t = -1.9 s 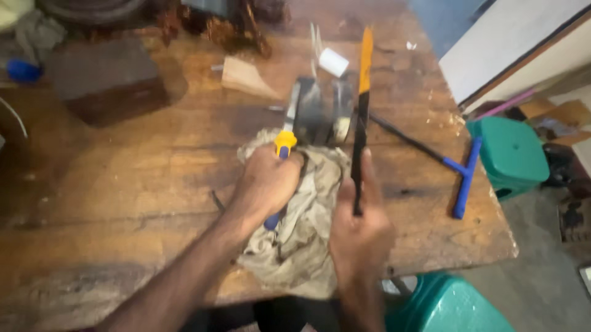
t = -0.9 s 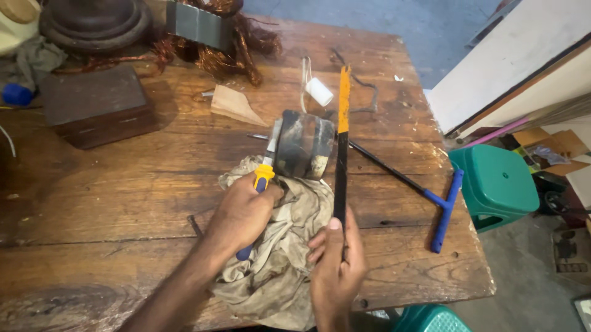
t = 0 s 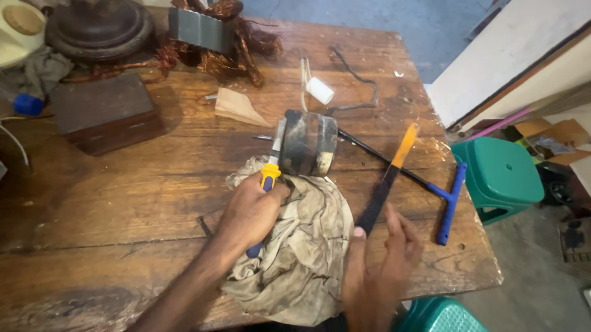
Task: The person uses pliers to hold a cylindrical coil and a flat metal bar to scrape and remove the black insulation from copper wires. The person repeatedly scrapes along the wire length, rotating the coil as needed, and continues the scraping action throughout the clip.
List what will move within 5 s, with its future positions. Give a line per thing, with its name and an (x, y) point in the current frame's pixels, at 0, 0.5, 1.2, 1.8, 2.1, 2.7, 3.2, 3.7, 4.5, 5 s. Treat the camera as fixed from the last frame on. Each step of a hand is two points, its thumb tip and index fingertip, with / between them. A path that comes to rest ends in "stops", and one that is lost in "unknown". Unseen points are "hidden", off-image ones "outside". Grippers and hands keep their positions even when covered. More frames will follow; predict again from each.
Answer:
orange and black hacksaw blade: (385, 184) (385, 191) (385, 189) (361, 156) (346, 158) (344, 151) (338, 166) (378, 153) (390, 111) (415, 141)
right hand: (360, 232)/(388, 208) (298, 262)/(313, 220) (353, 204)/(387, 183) (353, 220)/(374, 191) (344, 211)/(360, 181) (338, 216)/(356, 185) (327, 227)/(348, 194) (354, 219)/(364, 198) (345, 149)/(344, 151) (381, 176)/(376, 159)

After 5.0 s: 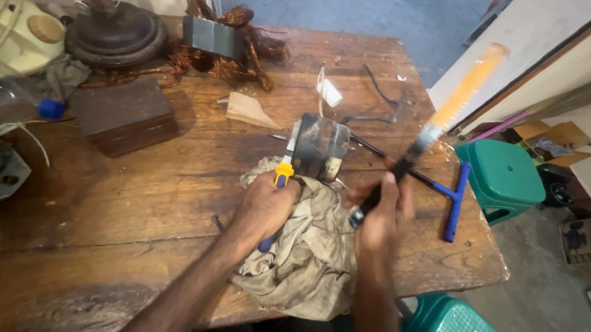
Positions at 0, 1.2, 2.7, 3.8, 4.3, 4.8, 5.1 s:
yellow and blue pliers: (282, 181) (285, 181) (285, 179) (284, 178) (277, 176) (283, 161) (273, 160)
orange and black hacksaw blade: (425, 140) (356, 196) (356, 188) (363, 179) (373, 150) (411, 141) (412, 142)
left hand: (294, 185)/(290, 196) (296, 186)/(291, 198) (296, 186)/(291, 194) (303, 186)/(302, 199) (293, 182)/(290, 197) (299, 179)/(301, 163) (282, 166)/(295, 164)
right hand: (391, 174)/(386, 159) (344, 271)/(366, 244) (344, 251)/(363, 219) (357, 246)/(355, 236) (379, 206)/(372, 205) (391, 207)/(394, 197) (392, 208)/(397, 198)

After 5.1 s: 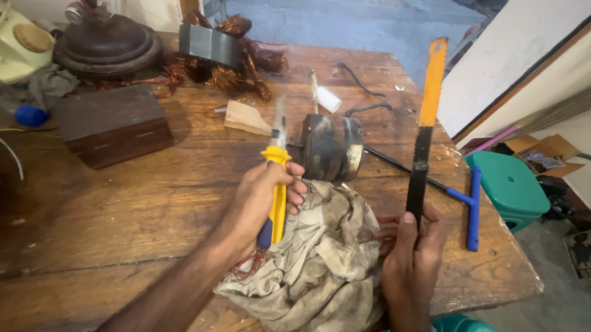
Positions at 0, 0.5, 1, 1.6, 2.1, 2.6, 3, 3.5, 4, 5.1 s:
yellow and blue pliers: (276, 168) (270, 170) (285, 184) (289, 186) (291, 185) (284, 178) (272, 172) (284, 180) (295, 184) (296, 183)
orange and black hacksaw blade: (423, 143) (499, 141) (412, 104) (414, 82) (408, 81) (410, 78) (409, 76) (406, 74) (405, 74) (401, 73)
left hand: (286, 173)/(300, 172) (295, 175)/(296, 182) (304, 194)/(306, 188) (304, 195)/(303, 197) (306, 193)/(303, 200) (298, 179)/(298, 199) (292, 176)/(274, 170) (297, 183)/(285, 188) (310, 193)/(293, 195) (311, 187)/(297, 190)
right hand: (408, 215)/(411, 205) (415, 164)/(424, 160) (384, 129)/(378, 133) (376, 134)/(370, 139) (372, 136)/(367, 138) stops

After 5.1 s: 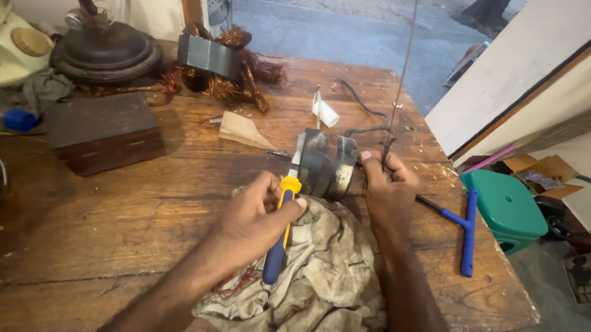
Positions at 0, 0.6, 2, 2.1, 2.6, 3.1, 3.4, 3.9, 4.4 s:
yellow and blue pliers: (287, 198) (283, 190) (273, 188) (272, 188) (275, 175) (278, 181) (272, 181) (284, 200) (288, 201)
orange and black hacksaw blade: (399, 92) (392, 108) (381, 102) (381, 101) (380, 109) (380, 100) (379, 100) (385, 117) (382, 189)
left hand: (303, 204)/(288, 206) (297, 198)/(275, 197) (282, 202)/(276, 187) (280, 203)/(269, 192) (281, 187)/(282, 189) (280, 198)/(270, 196) (284, 201)/(274, 213) (296, 202)/(282, 201) (299, 209)/(286, 205)
right hand: (367, 154)/(362, 158) (365, 157)/(361, 158) (354, 154)/(351, 155) (355, 155)/(352, 156) (356, 155)/(354, 158) (357, 156)/(354, 157) (357, 157)/(353, 157) (371, 153)/(362, 156) (369, 241)/(364, 228)

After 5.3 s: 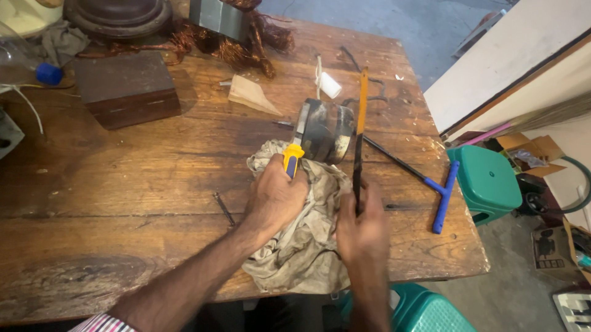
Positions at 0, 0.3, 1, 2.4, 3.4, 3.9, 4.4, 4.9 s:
right hand: (347, 191)/(349, 182) (354, 216)/(369, 193) (340, 210)/(361, 183) (343, 213)/(366, 190) (339, 210)/(358, 182) (336, 207)/(358, 178) (334, 209)/(353, 185) (353, 211)/(369, 195)

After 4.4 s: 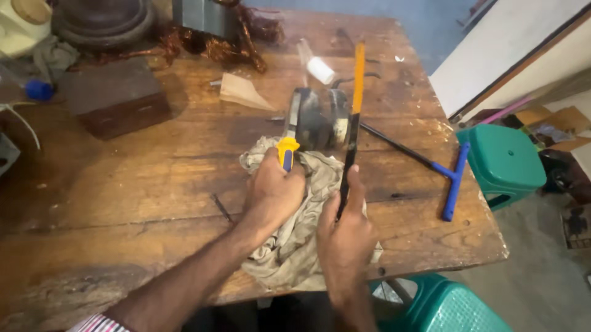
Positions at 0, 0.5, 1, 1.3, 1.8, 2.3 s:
yellow and blue pliers: (287, 157) (287, 157) (291, 157) (287, 158) (281, 167) (287, 166)
left hand: (296, 167)/(283, 158) (296, 165)/(283, 157) (303, 172)/(284, 165) (302, 170)/(274, 149) outside outside
right hand: (336, 202)/(355, 176) (357, 203)/(373, 184) (362, 204)/(377, 193) (340, 206)/(357, 190) (262, 224)/(277, 179) (273, 218)/(289, 177)

